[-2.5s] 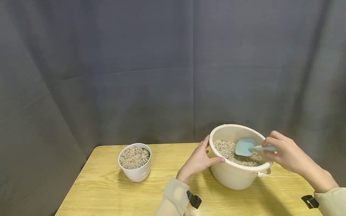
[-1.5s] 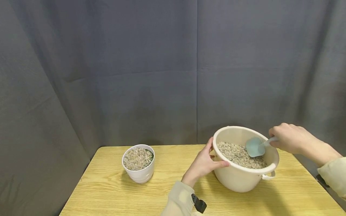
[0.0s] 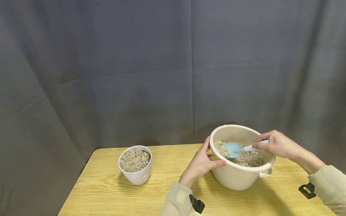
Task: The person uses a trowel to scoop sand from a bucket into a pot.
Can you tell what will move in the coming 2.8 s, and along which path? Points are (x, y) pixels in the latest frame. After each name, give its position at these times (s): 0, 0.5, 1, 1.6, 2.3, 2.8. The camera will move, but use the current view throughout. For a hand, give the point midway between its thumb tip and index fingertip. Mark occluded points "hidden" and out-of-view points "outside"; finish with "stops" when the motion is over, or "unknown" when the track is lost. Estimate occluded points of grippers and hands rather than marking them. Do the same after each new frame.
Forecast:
light blue trowel: hidden (240, 150) (245, 149) (248, 146) (248, 144) (242, 140)

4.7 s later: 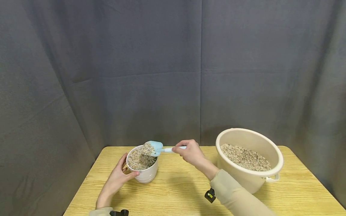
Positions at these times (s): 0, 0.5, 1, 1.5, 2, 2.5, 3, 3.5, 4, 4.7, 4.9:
light blue trowel: hidden (159, 150) (157, 148) (157, 147) (156, 147) (156, 147) (156, 147) (156, 147) (155, 146) (164, 143) (175, 142)

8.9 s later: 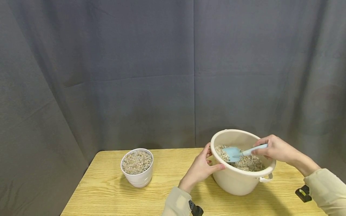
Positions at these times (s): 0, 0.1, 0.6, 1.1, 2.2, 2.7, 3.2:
light blue trowel: (240, 154) (239, 154) (241, 153) (248, 150) (247, 145) (235, 141) (213, 138)
left hand: (218, 150) (218, 150) (217, 150) (217, 149) (203, 150) (183, 154) (157, 156)
right hand: (248, 151) (248, 151) (253, 150) (261, 151) (259, 150) (247, 146) (227, 142)

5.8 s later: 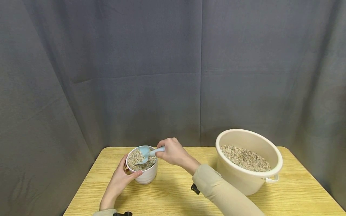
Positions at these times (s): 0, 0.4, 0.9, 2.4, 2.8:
light blue trowel: (148, 154) (149, 153) (153, 150) (158, 150) (162, 147)
right hand: (159, 149) (160, 148) (164, 145) (170, 147) (172, 144)

